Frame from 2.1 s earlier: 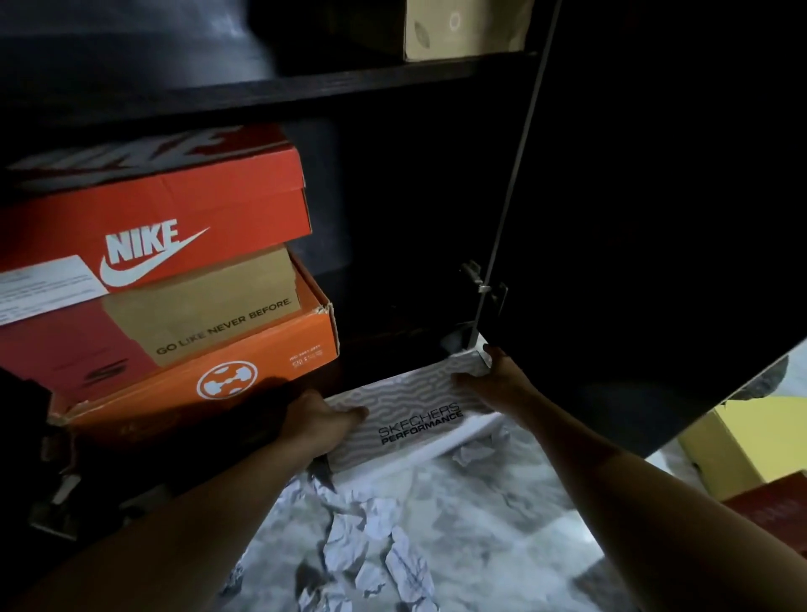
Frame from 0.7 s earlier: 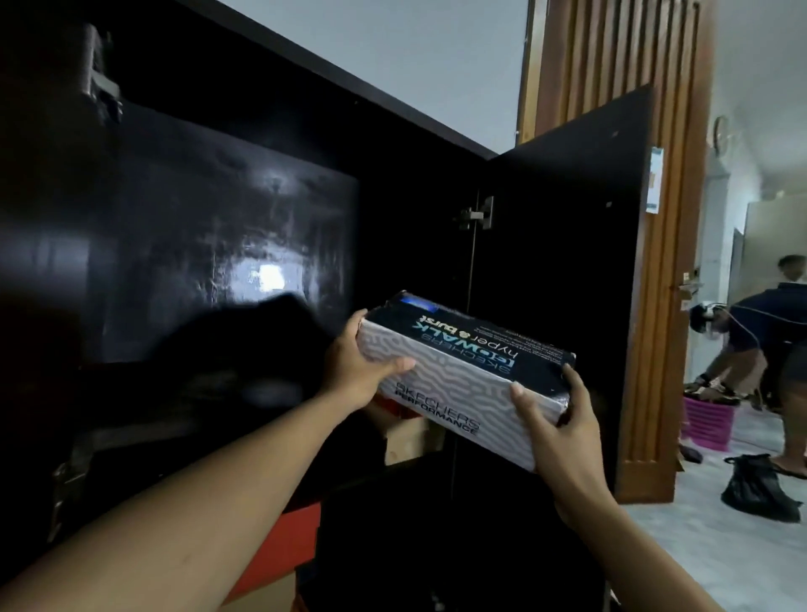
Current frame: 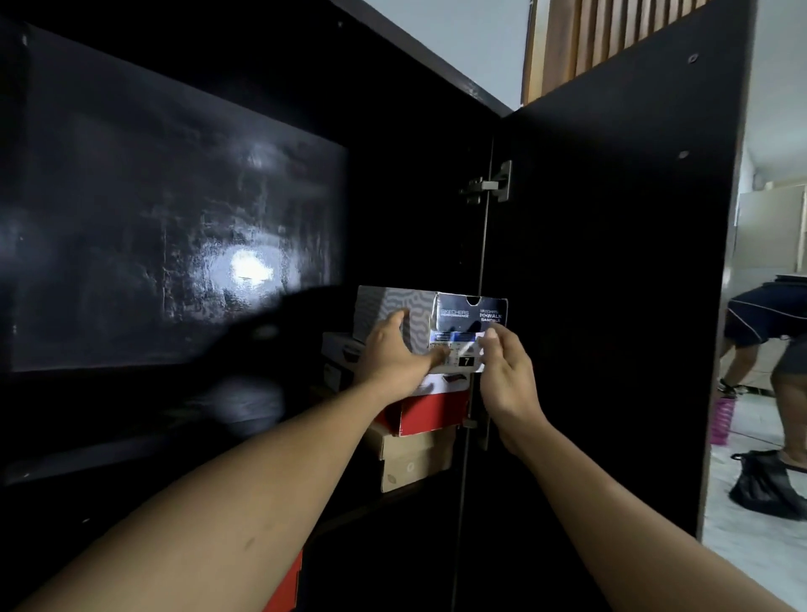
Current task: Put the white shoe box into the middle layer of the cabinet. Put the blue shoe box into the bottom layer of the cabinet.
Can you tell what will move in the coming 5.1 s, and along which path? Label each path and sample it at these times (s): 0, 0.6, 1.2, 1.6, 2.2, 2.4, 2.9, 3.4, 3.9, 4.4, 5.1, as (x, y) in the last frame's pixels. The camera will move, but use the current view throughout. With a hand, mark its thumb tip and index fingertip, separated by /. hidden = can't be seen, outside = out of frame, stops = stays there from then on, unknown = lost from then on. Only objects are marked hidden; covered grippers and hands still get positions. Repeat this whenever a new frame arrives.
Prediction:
white patterned Skechers shoe box: (429, 323) (400, 319) stops
left hand: (453, 349)/(405, 308) (420, 347)/(395, 326) (431, 359)/(389, 337) (591, 428)/(502, 370) unknown
right hand: (492, 329)/(479, 323) (444, 350)/(439, 332) (479, 367)/(483, 343) (765, 451)/(751, 392) unknown

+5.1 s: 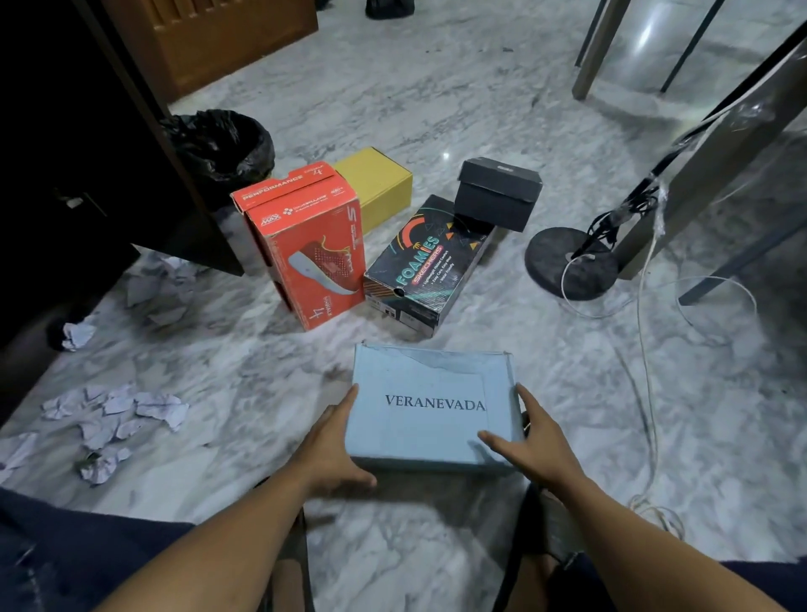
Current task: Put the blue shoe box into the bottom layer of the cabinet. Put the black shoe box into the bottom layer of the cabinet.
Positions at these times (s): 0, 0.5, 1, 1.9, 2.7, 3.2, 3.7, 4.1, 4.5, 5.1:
light blue Veranevada shoe box: (435, 410) (423, 398) (269, 229) outside outside outside stops
left hand: (380, 481)/(355, 382) (378, 463)/(356, 376) (202, 321)/(85, 188) unknown
right hand: (479, 435)/(513, 385) (456, 461)/(494, 384) (335, 316)/(404, 197) outside outside outside outside (343, 11)/outside (427, 179)/(462, 151) (444, 279)/(461, 256)

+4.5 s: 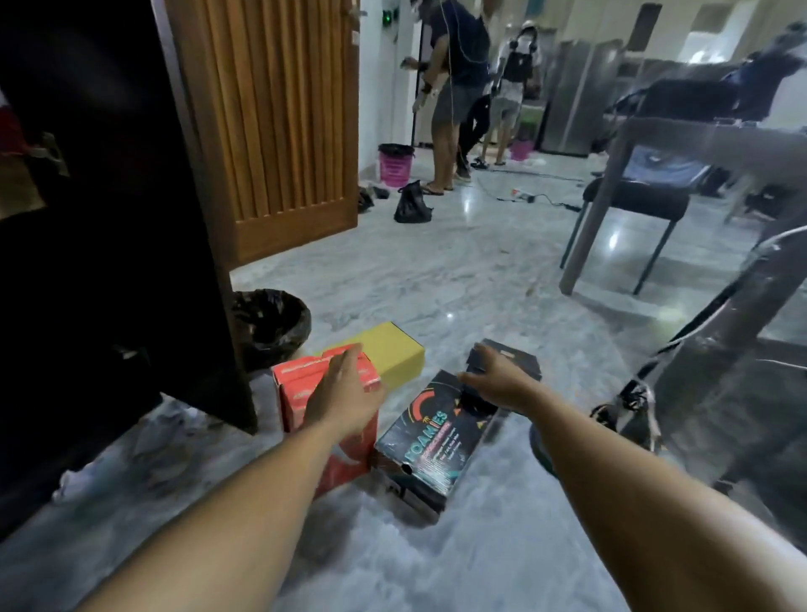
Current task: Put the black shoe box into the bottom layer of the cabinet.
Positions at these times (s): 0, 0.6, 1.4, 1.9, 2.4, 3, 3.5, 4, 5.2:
black Foamies shoe box: (434, 439) (436, 429) (419, 500) (409, 502) (400, 513) (74, 500) outside outside outside
left hand: (385, 384)/(359, 345) (440, 468)/(411, 440) (366, 551)/(358, 491) (368, 586)/(323, 497) (361, 583)/(317, 495) outside outside unknown
right hand: (443, 376)/(472, 350) (451, 457)/(468, 433) (422, 565)/(430, 543) (450, 552)/(487, 489) (443, 567)/(465, 502) (227, 511)/(275, 435) outside/(46, 198) outside outside

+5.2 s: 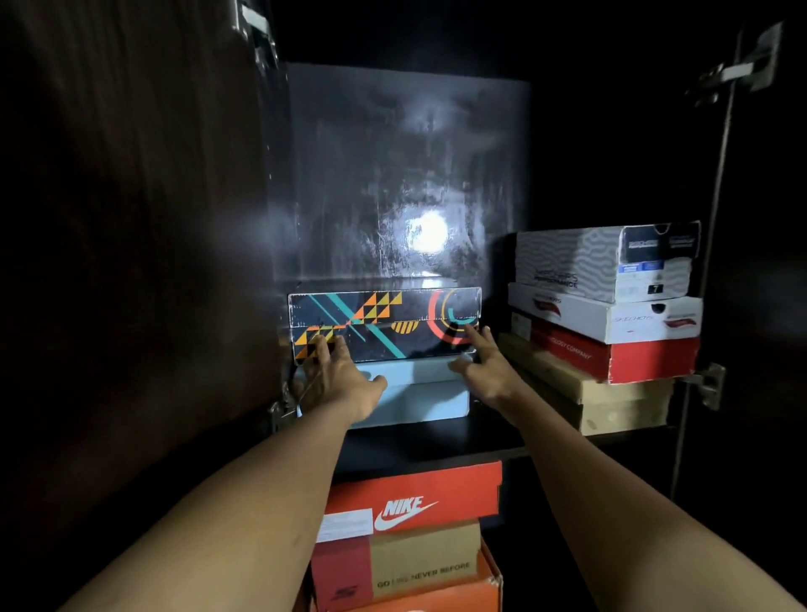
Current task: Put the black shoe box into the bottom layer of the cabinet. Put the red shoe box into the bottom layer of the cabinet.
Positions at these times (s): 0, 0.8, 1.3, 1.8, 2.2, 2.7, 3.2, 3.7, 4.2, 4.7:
left hand: (382, 373)/(335, 331) outside/(776, 500) unknown
right hand: (455, 364)/(465, 325) outside unknown

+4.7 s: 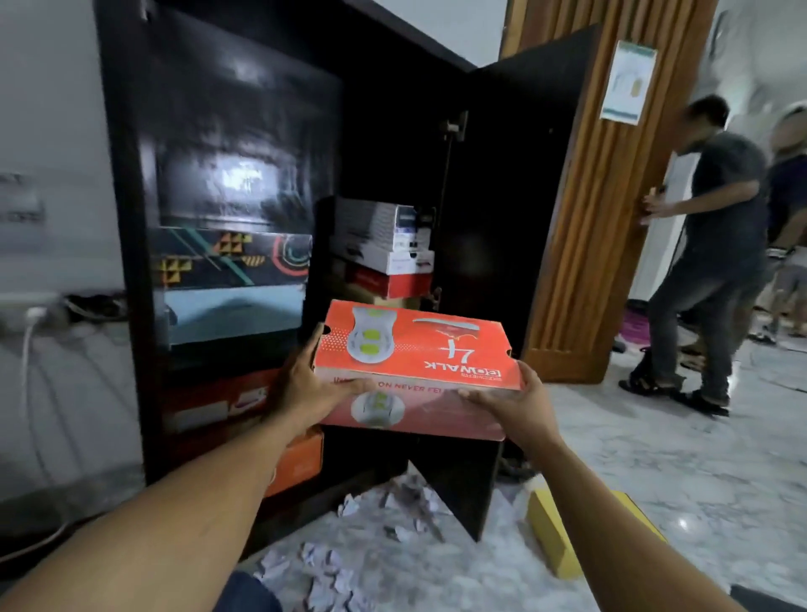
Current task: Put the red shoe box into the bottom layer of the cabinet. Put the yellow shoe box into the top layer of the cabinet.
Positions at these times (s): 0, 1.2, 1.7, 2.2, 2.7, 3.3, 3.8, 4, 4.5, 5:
red GoWalk shoe box: (416, 367) (265, 199) (246, 198) (260, 193) stops
yellow shoe box: (580, 530) (580, 530) (580, 530) (580, 530) (580, 530) (580, 530) (598, 519) (588, 521) (598, 520) (619, 534)
left hand: (375, 387)/(332, 330) (216, 231)/(196, 195) (236, 250)/(190, 221) (291, 251)/(248, 223) (467, 292)/(425, 253) (630, 460)/(589, 416) (583, 524)/(555, 497) (577, 514)/(542, 491) (581, 545)/(551, 501) (571, 557)/(563, 498)
right hand: (458, 395)/(495, 365) (303, 237)/(322, 218) (280, 249)/(293, 222) (334, 251)/(357, 229) (521, 307)/(553, 280) (684, 485)/(716, 469) (626, 535)/(645, 524) (618, 522)/(639, 516) (624, 543)/(642, 544) (653, 518)/(686, 508)

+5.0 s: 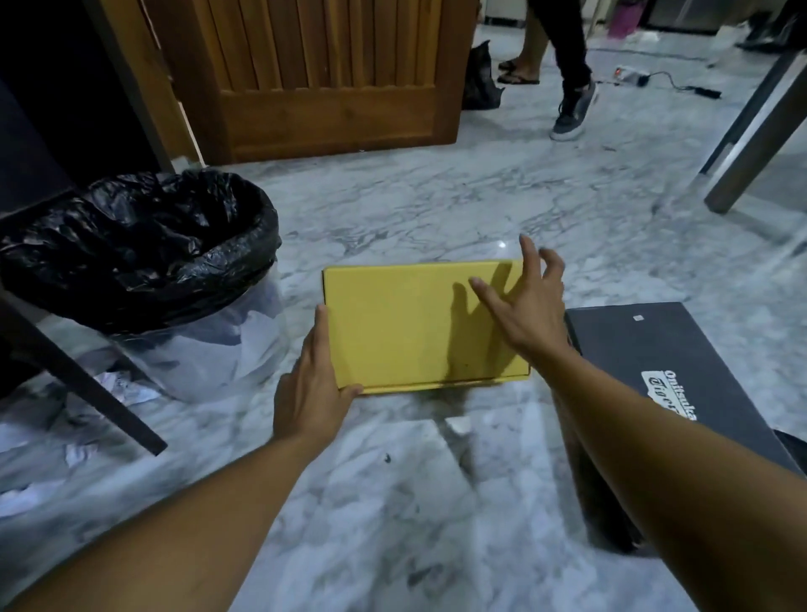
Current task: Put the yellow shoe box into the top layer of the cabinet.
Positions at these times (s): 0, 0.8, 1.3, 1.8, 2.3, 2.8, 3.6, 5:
yellow shoe box: (425, 324) (431, 345) (439, 364) (427, 443) (478, 364) hidden hidden hidden
left hand: (362, 386)/(319, 305) (389, 321)/(325, 263) (385, 386)/(337, 318) (370, 464)/(293, 367) (364, 404)/(265, 247) unknown
right hand: (476, 275)/(523, 237) (493, 296)/(523, 293) (501, 347)/(540, 320) (496, 501)/(519, 427) (588, 475)/(618, 332) unknown

